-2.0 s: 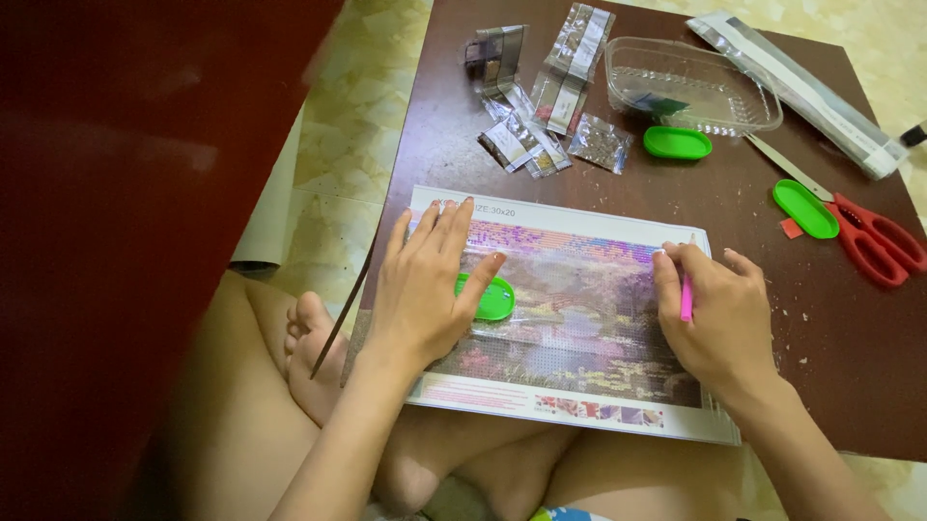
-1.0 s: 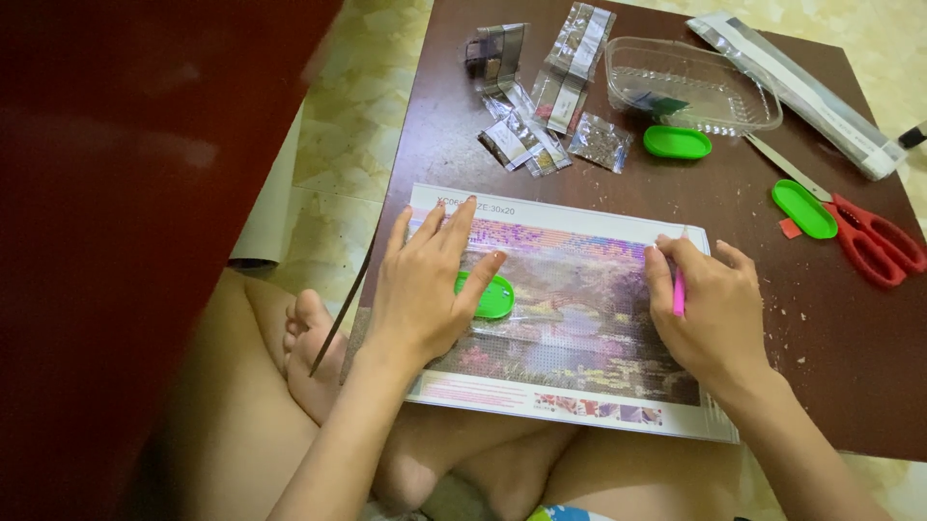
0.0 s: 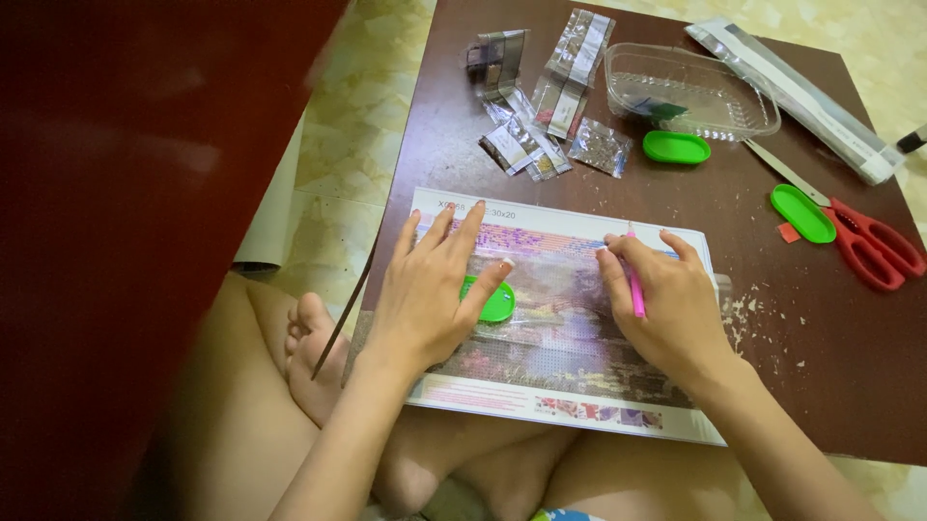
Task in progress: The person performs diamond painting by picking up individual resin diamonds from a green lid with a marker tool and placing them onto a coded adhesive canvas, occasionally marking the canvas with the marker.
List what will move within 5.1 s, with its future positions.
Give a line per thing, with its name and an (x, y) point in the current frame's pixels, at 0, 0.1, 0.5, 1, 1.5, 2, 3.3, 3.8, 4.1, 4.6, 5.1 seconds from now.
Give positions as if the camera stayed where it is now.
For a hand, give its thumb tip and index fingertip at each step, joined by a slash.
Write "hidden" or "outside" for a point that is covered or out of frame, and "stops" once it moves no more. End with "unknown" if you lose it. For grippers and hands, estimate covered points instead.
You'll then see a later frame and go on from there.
pink diamond painting pen: (636, 282) (636, 282) (636, 281) (635, 280) (629, 280) (624, 278) (561, 273) (549, 259) (532, 263) (544, 265) (544, 269)
right hand: (605, 262)/(610, 247) (605, 263)/(609, 249) (607, 260)/(610, 248) (604, 261)/(609, 248) (595, 263)/(602, 252) (595, 262)/(598, 250) (531, 258)/(533, 249) (521, 245)/(524, 230) (509, 256)/(506, 242) (515, 251)/(517, 246) (511, 251)/(517, 255)

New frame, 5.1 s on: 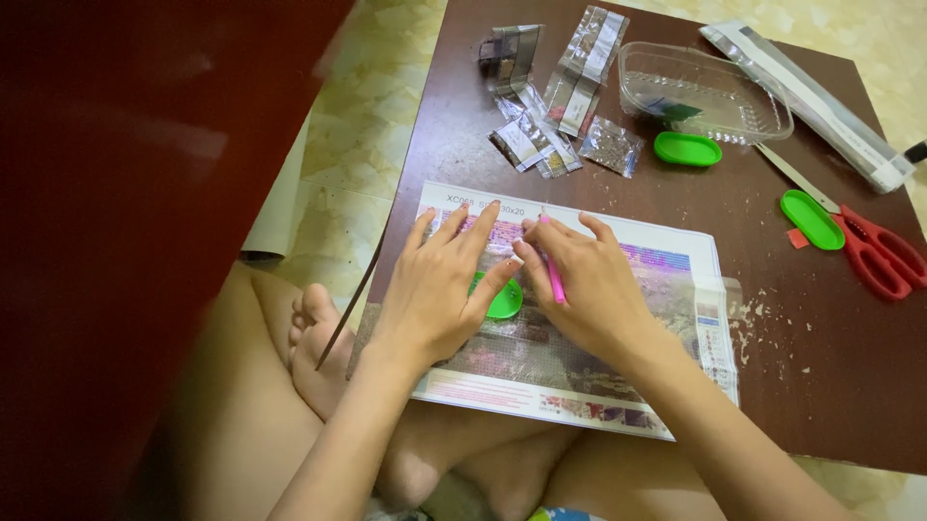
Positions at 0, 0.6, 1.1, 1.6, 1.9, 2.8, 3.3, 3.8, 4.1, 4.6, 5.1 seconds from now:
pink diamond painting pen: (552, 265) (557, 265) (561, 266) (565, 266) (570, 269) (583, 273) (585, 273) (593, 274) (619, 275) (643, 279) (715, 287)
right hand: (519, 246)/(525, 250) (523, 246)/(528, 253) (526, 245)/(532, 257) (531, 245)/(537, 253) (537, 249)/(543, 254) (548, 253)/(553, 258) (551, 253)/(556, 257) (561, 252)/(565, 255) (588, 252)/(590, 253) (615, 256)/(615, 258) (690, 264)/(693, 255)

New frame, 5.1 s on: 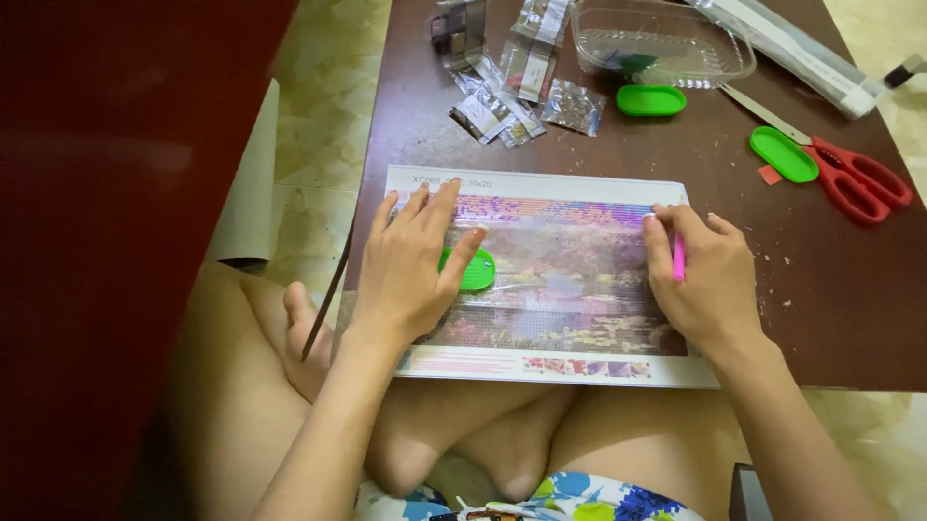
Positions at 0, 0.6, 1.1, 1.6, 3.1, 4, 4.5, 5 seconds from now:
pink diamond painting pen: (678, 246) (661, 253) (596, 242) (566, 238) (493, 237) (574, 249) (584, 264) (585, 266)
left hand: (479, 233)/(452, 184) (475, 234)/(450, 186) (470, 227)/(441, 185) (472, 232)/(447, 192) (443, 224)/(437, 180) (467, 232)/(447, 177) (392, 199)/(389, 172) (486, 300)/(461, 247)
right hand: (651, 226)/(655, 218) (632, 230)/(637, 230) (565, 224)/(571, 223) (536, 220)/(541, 218) (460, 221)/(467, 219) (541, 232)/(542, 226) (533, 255)/(547, 244) (532, 261)/(546, 252)

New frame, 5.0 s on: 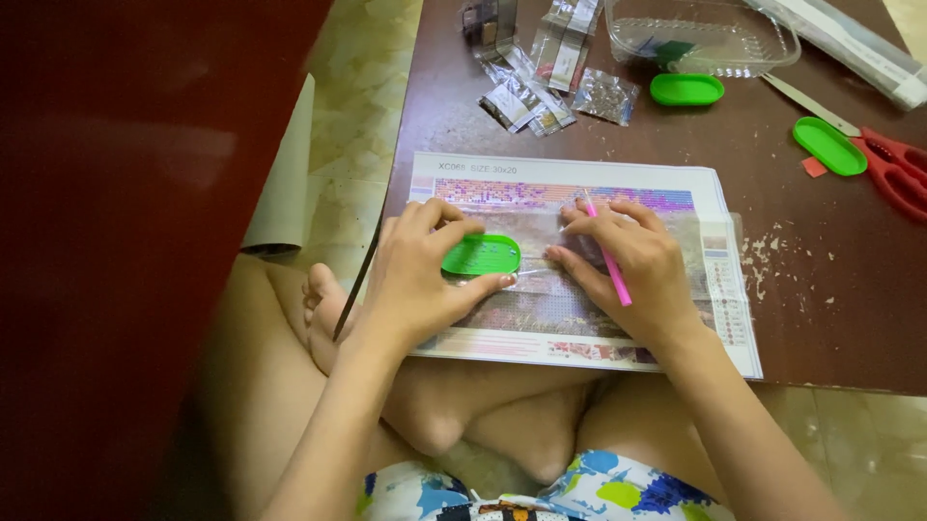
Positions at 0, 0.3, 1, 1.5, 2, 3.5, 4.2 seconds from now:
pink diamond painting pen: (607, 252) (605, 253) (598, 258) (595, 241) (589, 219) (600, 211) (606, 211)
green oval tray with diamonds: (479, 255) (479, 250) (498, 239) (495, 239) stops
left hand: (507, 285)/(482, 233) (501, 277)/(482, 230) (522, 269)/(503, 221) (518, 267)/(506, 219) (516, 269)/(505, 220) (516, 267)/(496, 219) (514, 265)/(495, 219)
right hand: (552, 247)/(567, 238) (553, 248)/(569, 243) (548, 248)/(559, 244) (571, 215)/(558, 202) (549, 196)/(544, 210) (562, 189)/(554, 216) (570, 185)/(560, 210)

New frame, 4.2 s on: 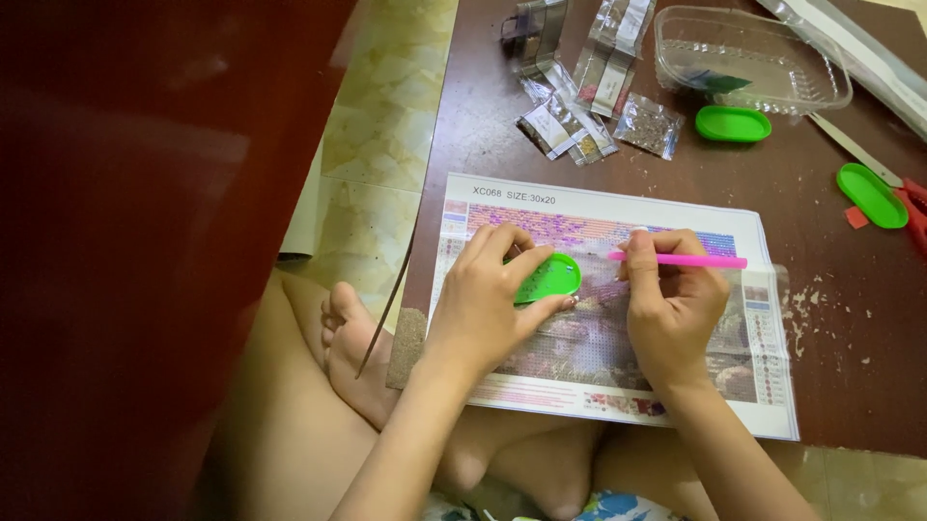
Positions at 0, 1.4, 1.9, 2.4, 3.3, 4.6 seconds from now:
pink diamond painting pen: (676, 259) (678, 224) (681, 227) (678, 227) (642, 249) (704, 221)
right hand: (639, 228)/(624, 251) (639, 204)/(636, 230) (641, 203)/(639, 228) (639, 203)/(637, 227) (601, 228)/(597, 255) (666, 199)/(655, 228)

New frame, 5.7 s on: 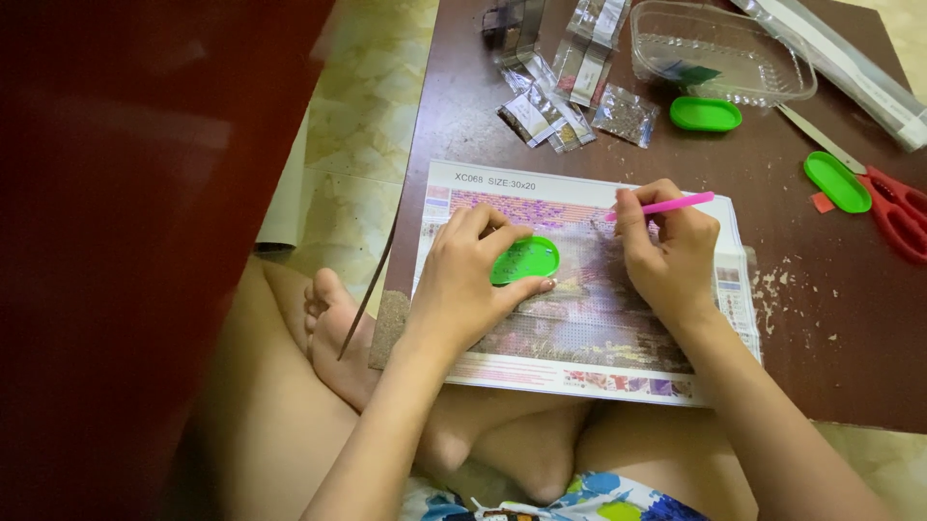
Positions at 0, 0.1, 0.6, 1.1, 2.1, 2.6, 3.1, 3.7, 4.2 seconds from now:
pink diamond painting pen: (660, 207) (683, 202) (596, 229) (594, 230) (671, 207) (668, 203) (680, 228) (630, 249) (603, 250)
right hand: (626, 188)/(624, 213) (641, 183)/(631, 210) (557, 215)/(556, 238) (555, 215)/(554, 237) (635, 186)/(629, 212) (630, 186)/(627, 211) (640, 197)/(624, 205) (603, 229)/(594, 223) (581, 227)/(572, 223)

